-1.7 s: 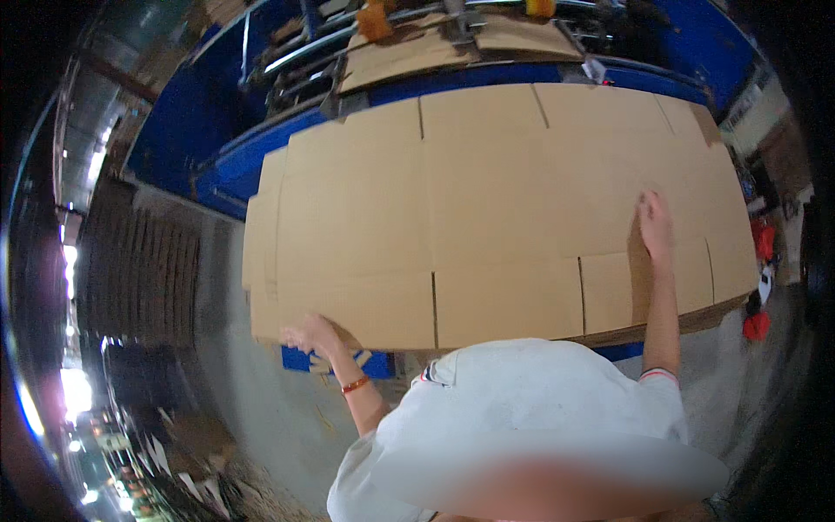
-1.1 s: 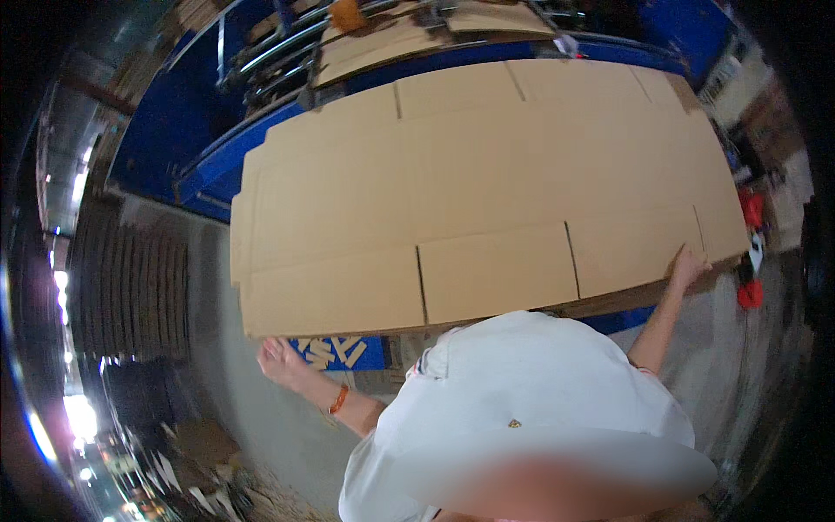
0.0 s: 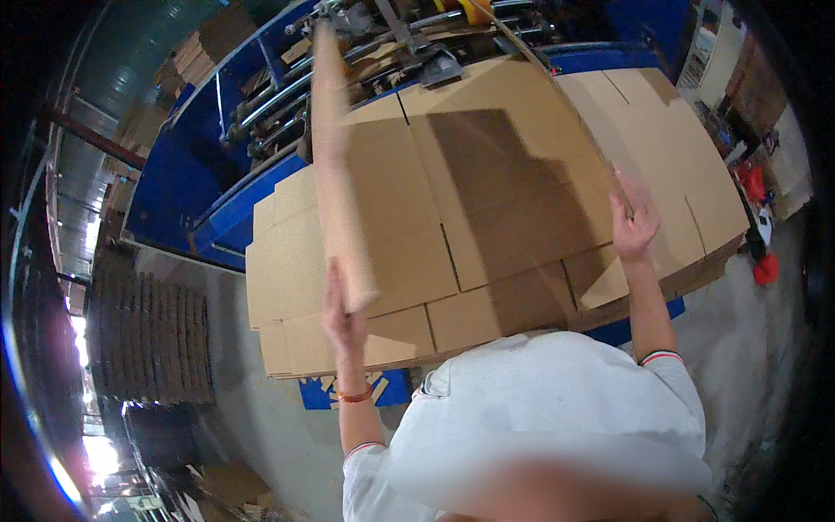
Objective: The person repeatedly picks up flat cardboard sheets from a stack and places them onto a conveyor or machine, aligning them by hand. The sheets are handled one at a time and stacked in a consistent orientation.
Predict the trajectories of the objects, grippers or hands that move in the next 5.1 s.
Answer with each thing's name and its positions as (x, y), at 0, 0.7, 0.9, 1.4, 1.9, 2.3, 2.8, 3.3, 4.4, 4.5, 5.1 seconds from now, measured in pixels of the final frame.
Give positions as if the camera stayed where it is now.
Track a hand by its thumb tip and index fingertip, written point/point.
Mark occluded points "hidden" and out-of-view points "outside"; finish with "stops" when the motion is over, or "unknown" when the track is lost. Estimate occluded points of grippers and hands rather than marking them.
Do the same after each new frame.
printed brown cardboard box sheet: (476, 176) (452, 163) (450, 160) (432, 136) (430, 115) (418, 90) (402, 71) (402, 71) hidden hidden hidden
printed brown cardboard box sheet: (489, 303) (489, 303) (489, 303) (489, 303) (489, 303) (489, 303) (429, 230) (426, 214) (468, 185) (467, 183) (452, 159)
left hand: (354, 295)/(342, 274) (398, 281)/(419, 248) (399, 267)/(419, 235) (401, 225)/(416, 192) (387, 199)/(388, 180) (369, 155)/(351, 138) (278, 273)/(272, 286) (216, 263)/(220, 267) (336, 297)/(327, 275) (353, 295)/(346, 269) (399, 285)/(421, 250)
right hand: (609, 195)/(618, 169) (519, 250)/(506, 229) (517, 229)/(504, 213) (527, 172)/(507, 153) (524, 150)/(510, 131) (502, 105)/(508, 78) (506, 111)/(506, 87) (538, 159)/(543, 132) (633, 205)/(639, 182) (623, 202)/(628, 176) (538, 243)/(525, 223)

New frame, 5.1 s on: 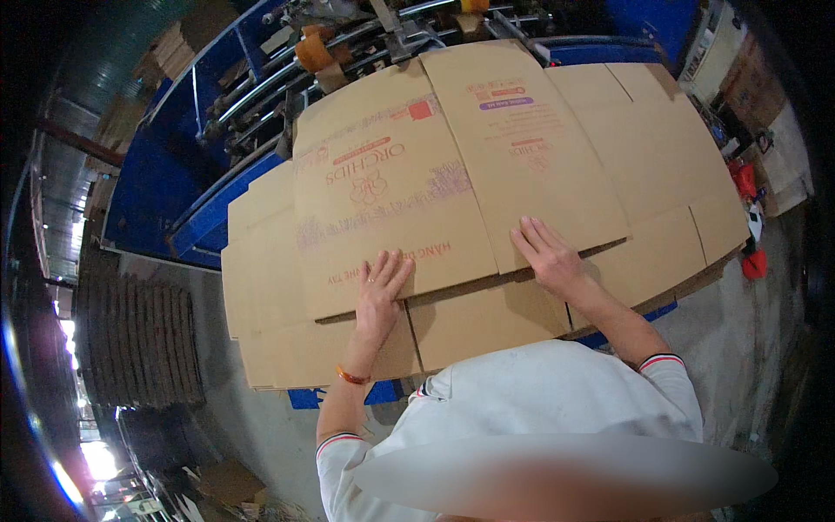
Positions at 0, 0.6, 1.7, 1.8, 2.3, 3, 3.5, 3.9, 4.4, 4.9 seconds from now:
printed brown cardboard box sheet: (446, 170) (417, 86) (297, 102) (297, 102) (297, 102) hidden hidden hidden hidden hidden
printed brown cardboard box sheet: (483, 313) (483, 313) (444, 213) (428, 219) (406, 237) (454, 216) (464, 238) (444, 227) (444, 173) (398, 101)
left hand: (387, 293)/(409, 257) (360, 184)/(363, 155) (248, 303)/(239, 317) (253, 303)/(245, 316) (295, 353)/(286, 380) (272, 388)/(275, 381) (234, 343)/(222, 333) (313, 303)/(304, 283) (392, 293)/(415, 264) (352, 194)/(349, 170)
right hand: (533, 251)/(520, 230) (509, 115)/(503, 96) (563, 155)/(560, 142) (565, 154)/(562, 140) (565, 150)/(560, 138) (687, 243)/(703, 242) (712, 287)/(707, 278) (633, 216)/(639, 193) (538, 248)/(518, 226) (514, 141)/(502, 116)

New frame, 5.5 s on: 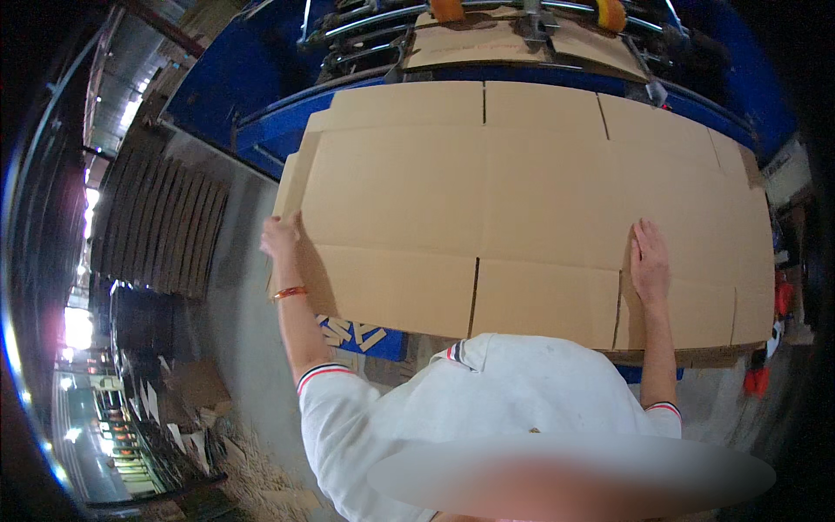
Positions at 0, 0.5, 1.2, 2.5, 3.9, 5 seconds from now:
printed brown cardboard box sheet: (522, 202) (552, 200) (548, 176) (539, 139) (508, 33) hidden
printed brown cardboard box sheet: hidden hidden (540, 309) (540, 309) (480, 216) hidden
left hand: (297, 215)/(279, 224) (332, 317)/(313, 282) (320, 220)/(314, 214) (474, 211)/(500, 192) (311, 196)/(310, 212) (190, 242)/(218, 186)
right hand: (637, 243)/(639, 224) (657, 300)/(668, 287) (706, 299)/(718, 291) (607, 223)/(596, 200) (588, 100)/(595, 97) unknown

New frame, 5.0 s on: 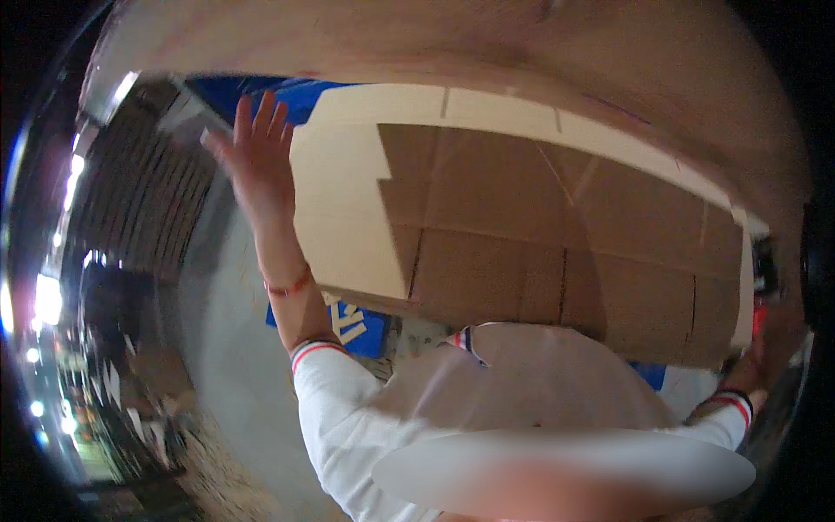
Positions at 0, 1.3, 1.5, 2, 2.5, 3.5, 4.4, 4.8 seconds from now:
printed brown cardboard box sheet: hidden (647, 124) (655, 108) (599, 125) (576, 71) (534, 23) (534, 23) hidden
printed brown cardboard box sheet: (502, 209) (502, 209) (502, 209) (502, 209) (502, 209) (503, 148) (558, 168) (583, 160)
left hand: (203, 141)/(243, 103) (409, 205)/(412, 173) (432, 202)/(441, 154) (457, 226)/(498, 202) (486, 117)/(502, 98) (287, 177)/(265, 191) (292, 233)/(265, 248) (254, 258)/(255, 252)

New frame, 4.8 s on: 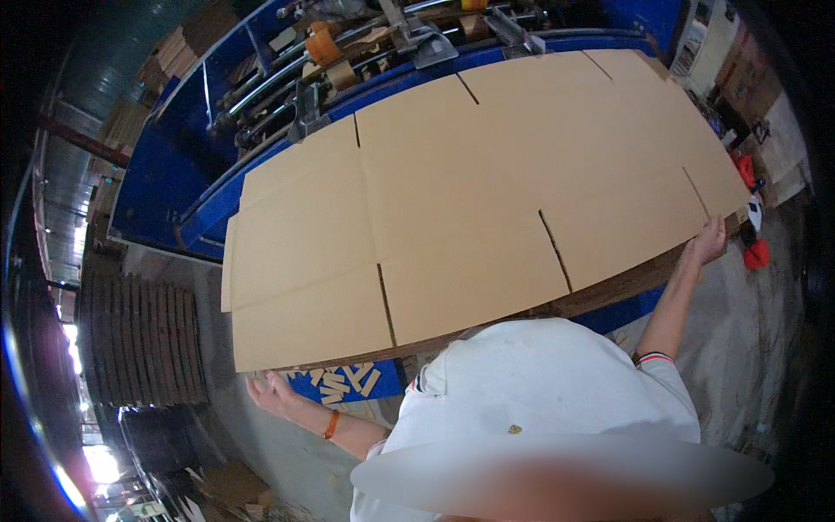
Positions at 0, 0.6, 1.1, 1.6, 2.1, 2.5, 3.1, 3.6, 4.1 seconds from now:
printed brown cardboard box sheet: (450, 189) (476, 173) (463, 158) (450, 142) (411, 87) (391, 54) (391, 54) (391, 54) hidden
printed brown cardboard box sheet: hidden (478, 275) (478, 275) (478, 275) (478, 275) (383, 234) (438, 206) (463, 176) (449, 147)
left hand: (252, 375)/(252, 367) (256, 299)/(243, 293) (401, 283)/(425, 247) (393, 241)/(418, 211) (371, 172)/(358, 149) (290, 337)/(276, 364) (291, 360)/(282, 356) (257, 300)/(247, 293) (393, 283)/(408, 250)
right hand: (716, 214)/(719, 213) (700, 234)/(705, 226) (564, 227)/(559, 196) (527, 196)/(511, 179) (497, 120)/(507, 90) (557, 173)/(560, 151) (698, 231)/(704, 231) (713, 243)/(716, 234) (592, 201)/(587, 169)

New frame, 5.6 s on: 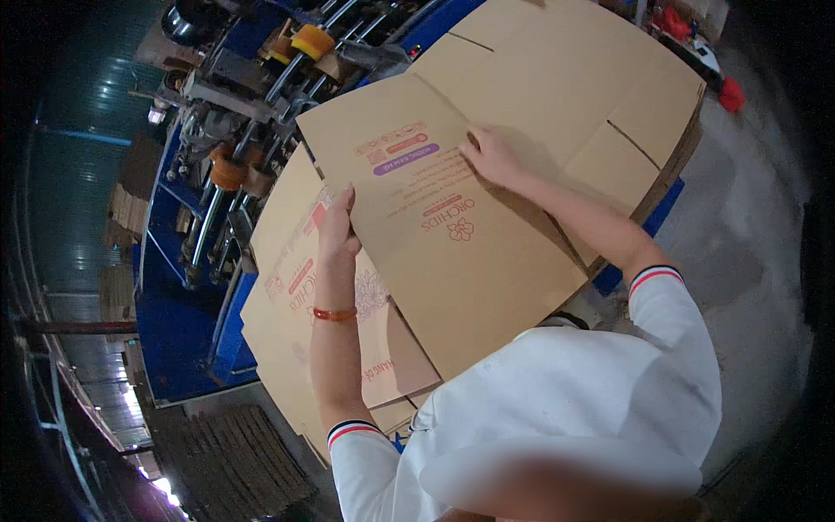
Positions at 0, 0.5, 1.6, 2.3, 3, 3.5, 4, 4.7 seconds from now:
printed brown cardboard box sheet: (411, 248) (406, 237) (416, 233) (408, 262) (431, 209) (439, 213) (453, 214) (425, 204)
left hand: (344, 180)/(358, 176) (353, 154)/(351, 149) (348, 176)/(362, 173) (185, 431)/(180, 428) (384, 128)/(390, 133) (393, 163)/(409, 162) (408, 168)/(420, 162) (316, 281)/(308, 270)
right hand: (460, 143)/(465, 136) (434, 89)/(450, 106) (478, 136)/(489, 153) (479, 139)/(498, 152) (456, 93)/(473, 99) (443, 88)/(466, 95) (491, 115)/(512, 131) (488, 184)/(490, 147)

